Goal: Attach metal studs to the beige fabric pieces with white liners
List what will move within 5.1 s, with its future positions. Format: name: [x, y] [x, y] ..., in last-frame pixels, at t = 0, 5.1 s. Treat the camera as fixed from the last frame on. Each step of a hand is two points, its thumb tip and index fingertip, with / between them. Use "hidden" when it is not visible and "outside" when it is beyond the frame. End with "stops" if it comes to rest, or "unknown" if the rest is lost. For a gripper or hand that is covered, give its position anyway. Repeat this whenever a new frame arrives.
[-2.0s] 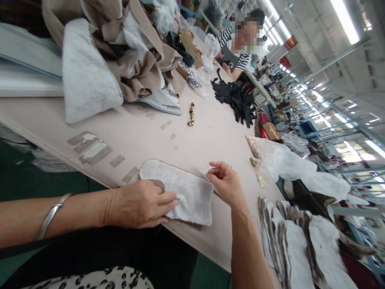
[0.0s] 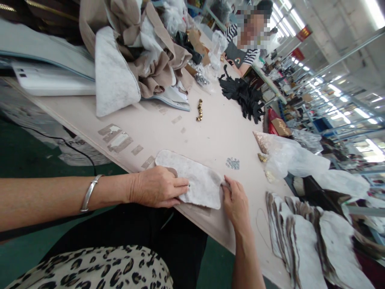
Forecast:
white-handled hand tool: [225, 185] [229, 193]
right hand: [225, 186]/[224, 177] [174, 177]/[172, 178]

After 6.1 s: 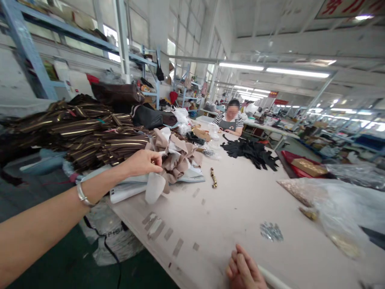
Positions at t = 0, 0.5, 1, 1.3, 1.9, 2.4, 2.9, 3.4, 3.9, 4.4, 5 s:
beige fabric piece with white liner: [156, 183] [241, 257] [215, 281] [208, 276] [212, 281] [212, 283] outside outside outside [244, 243] [222, 251]
gold metal stud: hidden hidden hidden [226, 267] [226, 270] [222, 276] [220, 280] hidden hidden hidden hidden
left hand: [163, 169]/[158, 168] [233, 216]/[232, 195] [201, 245]/[204, 237] [204, 248]/[206, 249] [216, 269]/[211, 267] [217, 273]/[215, 276] [217, 287]/[210, 278] [213, 279]/outside outside [234, 240]/[235, 242] [203, 267]/[221, 274]
right hand: [238, 255]/[236, 246] outside outside [226, 268]/[225, 270] [227, 269]/[225, 272] [225, 276]/[221, 275] [225, 283]/[226, 253] outside outside [242, 243]/[241, 243] outside/[224, 288]

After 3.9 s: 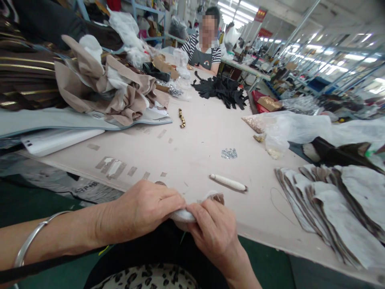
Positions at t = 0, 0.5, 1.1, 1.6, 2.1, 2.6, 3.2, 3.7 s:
beige fabric piece with white liner: [183, 215] [198, 159] [186, 173] [186, 177] [184, 174] [181, 170] stops
small silver washer: hidden hidden hidden hidden [223, 155] [183, 179] [185, 181] [187, 180]
left hand: [177, 206]/[178, 213] [191, 160]/[193, 162] [170, 187]/[185, 187] [165, 188]/[185, 188] unknown
right hand: [189, 213]/[188, 215] [199, 161]/[199, 162] [193, 205]/[187, 194] [227, 157]/[223, 152] [226, 157]/[225, 157] [182, 182]/[185, 179] [185, 181]/[186, 183] [190, 183]/[186, 184]

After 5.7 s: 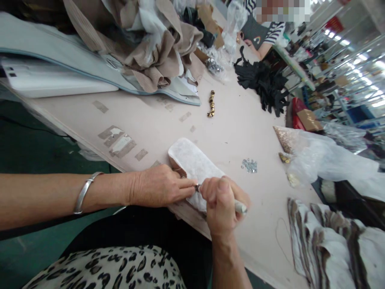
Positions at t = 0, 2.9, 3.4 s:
beige fabric piece with white liner: [196, 170] outside outside
handful of gold studs: hidden [185, 146] [188, 180]
left hand: [185, 190]/[189, 192] [199, 151]/[196, 128] [193, 185]/[207, 149]

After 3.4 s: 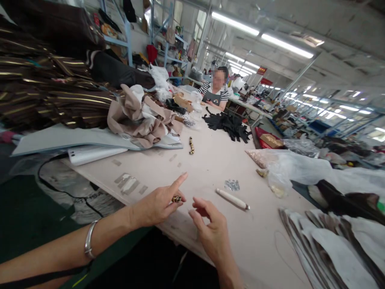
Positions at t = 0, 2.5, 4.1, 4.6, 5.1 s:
beige fabric piece with white liner: hidden [136, 126] [200, 209] [191, 206] [183, 207]
left hand: [181, 202]/[187, 175] [120, 124]/[122, 128] [176, 194]/[164, 194] [172, 203]/[170, 195] unknown
right hand: [191, 210]/[190, 199] [187, 205]/[188, 187] [238, 217]/[237, 221] [208, 216]/[206, 219] [201, 207]/[200, 215]

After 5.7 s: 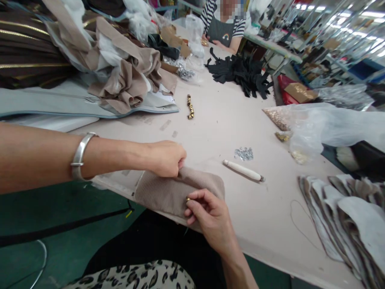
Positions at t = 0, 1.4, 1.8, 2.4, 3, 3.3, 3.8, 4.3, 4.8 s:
beige fabric piece with white liner: [178, 193] [184, 194] [184, 195] [191, 212] [184, 244] [224, 182] [207, 199] [205, 199] [202, 198]
left hand: [173, 174]/[175, 173] [180, 204]/[180, 199] [184, 210]/[185, 206] [181, 203]/[175, 211] [172, 234]/[175, 233] [204, 175]/[214, 178] [179, 199]/[200, 197] unknown
right hand: [186, 198]/[187, 201] [188, 202]/[187, 203] [186, 202]/[188, 205] [196, 212]/[190, 209] [194, 238]/[188, 231] [228, 184]/[221, 180] [233, 201]/[228, 193] [238, 156]/[234, 150] [211, 181]/[208, 173]

